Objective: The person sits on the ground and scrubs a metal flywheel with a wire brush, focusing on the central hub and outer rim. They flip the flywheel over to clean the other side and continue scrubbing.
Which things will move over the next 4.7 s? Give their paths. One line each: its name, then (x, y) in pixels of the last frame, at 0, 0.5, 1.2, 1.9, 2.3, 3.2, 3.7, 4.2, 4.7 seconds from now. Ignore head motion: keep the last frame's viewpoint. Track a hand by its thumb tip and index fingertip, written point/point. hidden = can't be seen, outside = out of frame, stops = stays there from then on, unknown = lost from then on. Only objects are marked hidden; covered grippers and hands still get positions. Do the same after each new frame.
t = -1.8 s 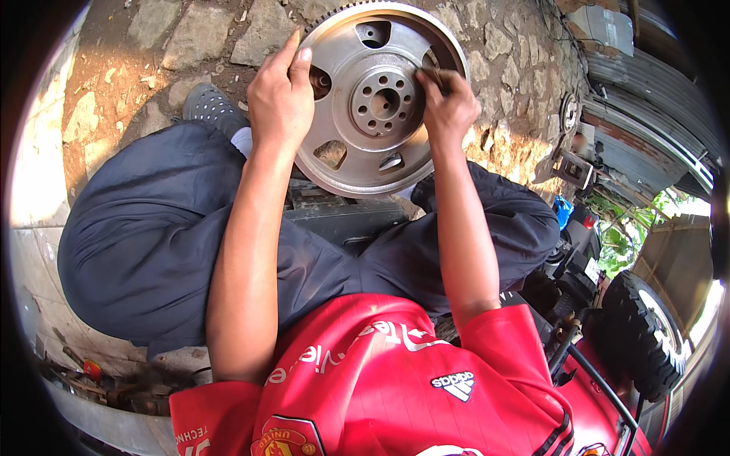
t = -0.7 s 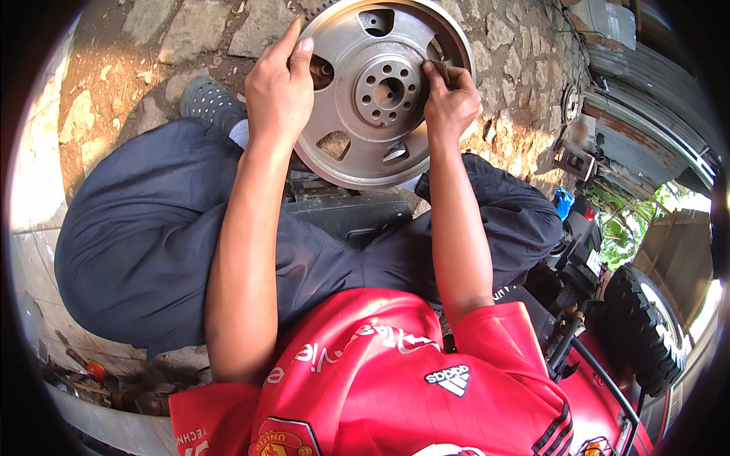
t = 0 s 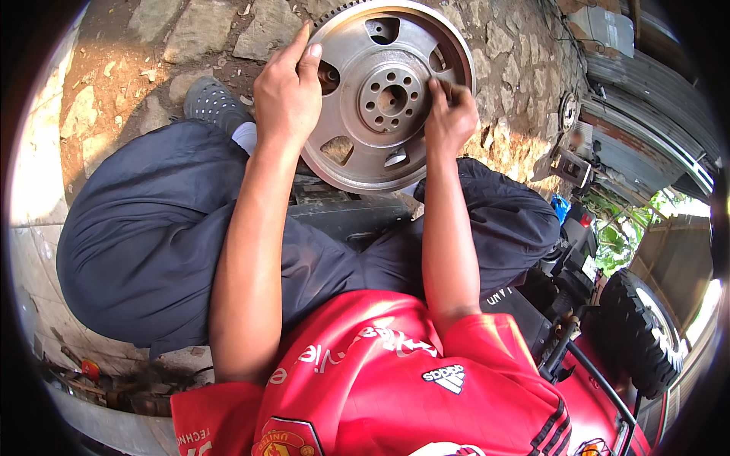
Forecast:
toothed metal flywheel: (388, 97) (385, 97) (359, 93) (447, 100) (420, 121) (416, 127) (442, 98) (470, 36) (491, 18)
small piece of brown sandpaper: (444, 88) (489, 116) (453, 111) (505, 131) (482, 108) (490, 127) (534, 121) (550, 19) (471, 67)
left hand: (316, 44)/(305, 25) (309, 42)/(292, 29) (289, 37)/(275, 53) (443, 104)/(348, 34) (214, 72)/(320, 53) (262, 43)/(314, 19) outside/(290, 4) outside unknown
right hand: (430, 81)/(441, 88) (495, 111)/(493, 119) (452, 98)/(443, 98) (499, 125)/(495, 119) (496, 126)/(493, 116) (500, 142)/(494, 129) (550, 132)/(539, 121) (567, 24)/(548, 14) (484, 70)/(481, 69)

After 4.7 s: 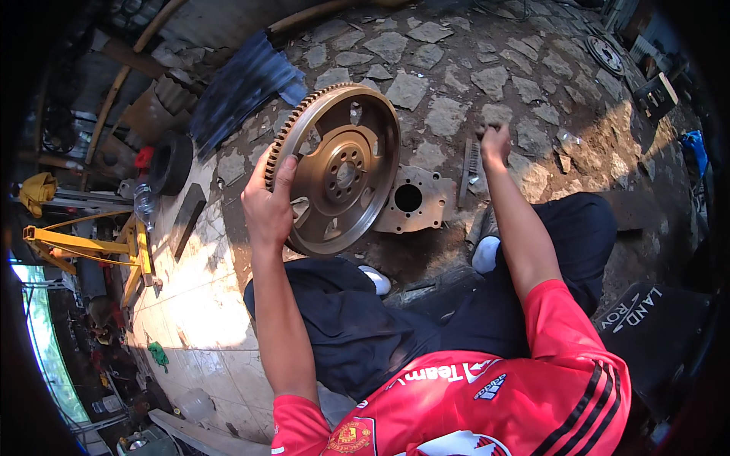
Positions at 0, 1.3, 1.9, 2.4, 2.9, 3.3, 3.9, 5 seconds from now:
toothed metal flywheel: (336, 170) (342, 164) (363, 162) (358, 163) (339, 177) (332, 181) (328, 183) (326, 178)
wooden-handled wire brush: (468, 171) (495, 158) (403, 188) (405, 213) (401, 194) (400, 183) (412, 227) (409, 233)
left hand: (295, 155)/(277, 142) (334, 134)/(312, 123) (370, 125)/(343, 119) (340, 126)/(318, 127) (293, 149)/(293, 145) (287, 159)/(289, 154) (280, 161)/(283, 158) (291, 155)/(292, 151)
right hand: (489, 124)/(491, 124) (491, 152)/(490, 170) (416, 169)/(398, 215) (414, 189)/(403, 231) (411, 181)/(400, 218) (406, 166)/(395, 198) (412, 206)/(415, 247) (415, 226)/(415, 262)

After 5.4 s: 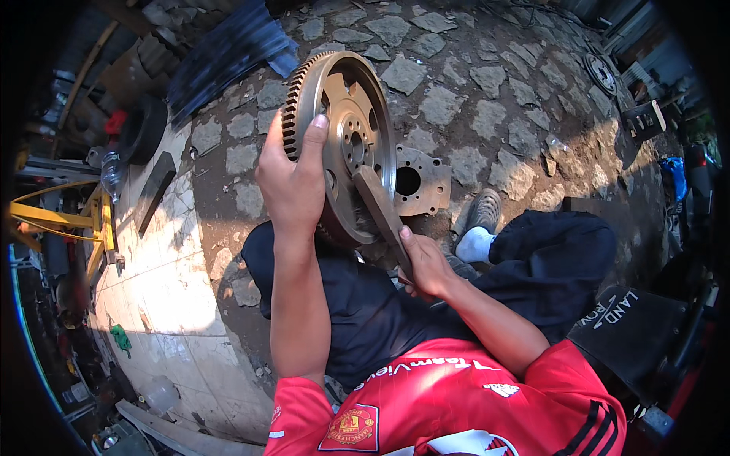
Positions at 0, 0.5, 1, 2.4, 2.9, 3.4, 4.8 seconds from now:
toothed metal flywheel: (344, 148) (332, 154) (333, 163) (367, 184) (369, 182) (377, 181) (381, 180)
wooden-handled wire brush: (389, 225) (380, 157) (414, 187) (471, 196) (468, 194) (453, 199) (453, 199)
small piece of brown sandpaper: hidden hidden hidden hidden hidden (437, 119) (387, 174)
left hand: (316, 116)/(303, 109) (288, 125)/(281, 121) (284, 161)/(281, 153) (312, 210)/(313, 209) (302, 199)/(295, 200) (339, 139)/(347, 130) (315, 177)/(302, 173)
right hand: (407, 221)/(398, 256) (384, 142)/(373, 184) (423, 172)/(415, 210) (466, 191)/(465, 202) (473, 195)/(475, 199) (447, 123)/(442, 108) (386, 178)/(382, 166)

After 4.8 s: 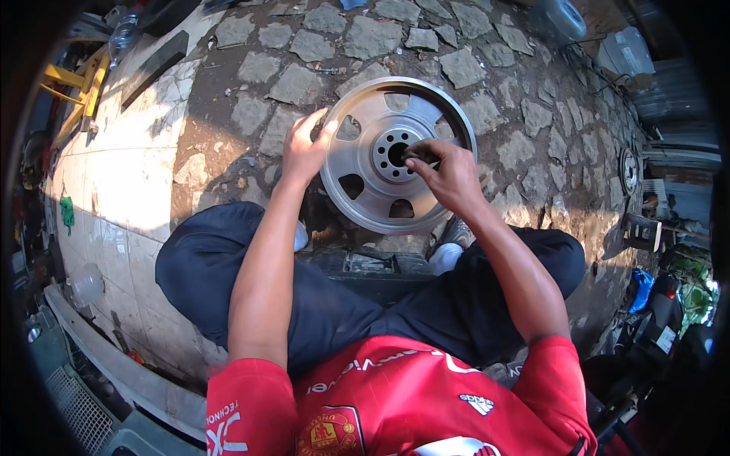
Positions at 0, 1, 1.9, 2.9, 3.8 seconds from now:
small piece of brown sandpaper: (413, 155) (386, 113) (396, 107) (365, 135) (373, 120)
left hand: (335, 120)/(321, 109) (344, 109)/(333, 109) (339, 105)/(328, 108) stops
right hand: (410, 159)/(412, 145) (376, 126)/(382, 120) (381, 116)/(385, 112) (371, 130)/(372, 125) (373, 123)/(374, 119)

